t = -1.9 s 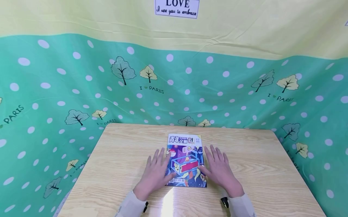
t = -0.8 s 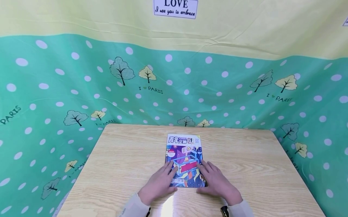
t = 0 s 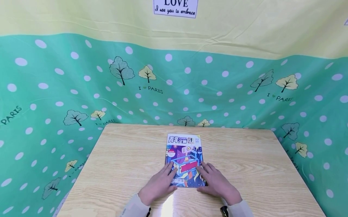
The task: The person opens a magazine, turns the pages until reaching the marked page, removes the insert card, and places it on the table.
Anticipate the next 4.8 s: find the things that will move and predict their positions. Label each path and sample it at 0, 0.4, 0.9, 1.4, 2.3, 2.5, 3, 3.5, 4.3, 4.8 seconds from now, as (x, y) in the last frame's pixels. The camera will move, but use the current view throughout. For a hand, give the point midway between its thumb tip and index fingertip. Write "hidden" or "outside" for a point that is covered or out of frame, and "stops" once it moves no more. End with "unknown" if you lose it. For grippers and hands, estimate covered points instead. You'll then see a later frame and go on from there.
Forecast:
colorful magazine: (185, 159) (185, 159) (185, 160) (184, 160) (183, 159) (182, 159) (179, 158) (174, 157) (170, 157) (167, 157)
left hand: (175, 180) (175, 179) (175, 179) (175, 178) (171, 168) (168, 162) (159, 158) (154, 161) (134, 165) (125, 169)
right hand: (194, 179) (195, 179) (201, 171) (201, 169) (186, 163) (182, 162) (172, 159) unknown

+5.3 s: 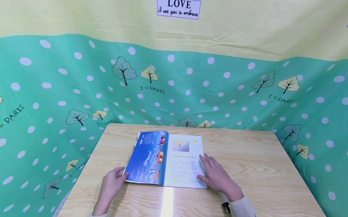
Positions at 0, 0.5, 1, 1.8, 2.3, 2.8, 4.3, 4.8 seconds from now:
left hand: (123, 172) (124, 168) (149, 162) (172, 167) (175, 172) (177, 174) (173, 164) (168, 163)
right hand: (197, 167) (197, 169) (196, 171) (194, 178) (194, 179) (195, 179) (183, 161) (179, 163)

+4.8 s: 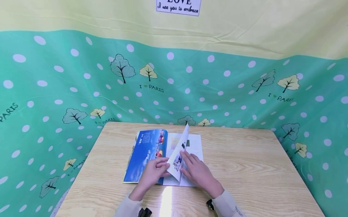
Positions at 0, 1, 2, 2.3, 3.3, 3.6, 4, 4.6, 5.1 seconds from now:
left hand: (167, 163) (146, 161) (123, 169) (121, 171) (119, 174) (117, 172) (118, 171) (135, 164) (153, 162)

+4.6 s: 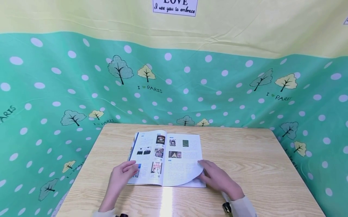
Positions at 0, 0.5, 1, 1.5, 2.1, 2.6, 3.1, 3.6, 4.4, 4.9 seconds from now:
left hand: (134, 165) (152, 163) (164, 163) (169, 165) (161, 166) (146, 164) (131, 167) (123, 173) (119, 176) (119, 177)
right hand: (197, 169) (197, 166) (188, 162) (180, 163) (181, 163) (188, 165) (192, 171) (191, 177) unknown

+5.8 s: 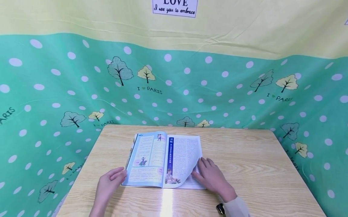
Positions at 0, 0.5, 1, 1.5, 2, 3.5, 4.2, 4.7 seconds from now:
left hand: (122, 171) (151, 166) (163, 168) (161, 169) (146, 168) (119, 178) (119, 178) (117, 175)
right hand: (193, 166) (183, 164) (178, 164) (177, 164) (184, 166) (191, 179) (193, 174) (199, 166)

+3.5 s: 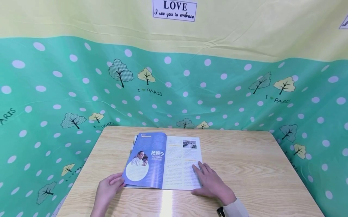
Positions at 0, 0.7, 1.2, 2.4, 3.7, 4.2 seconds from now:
left hand: (119, 179) (119, 179) (117, 176) (160, 171) (150, 170) (133, 171)
right hand: (190, 180) (192, 175) (198, 167) (183, 165) (185, 166) (187, 173)

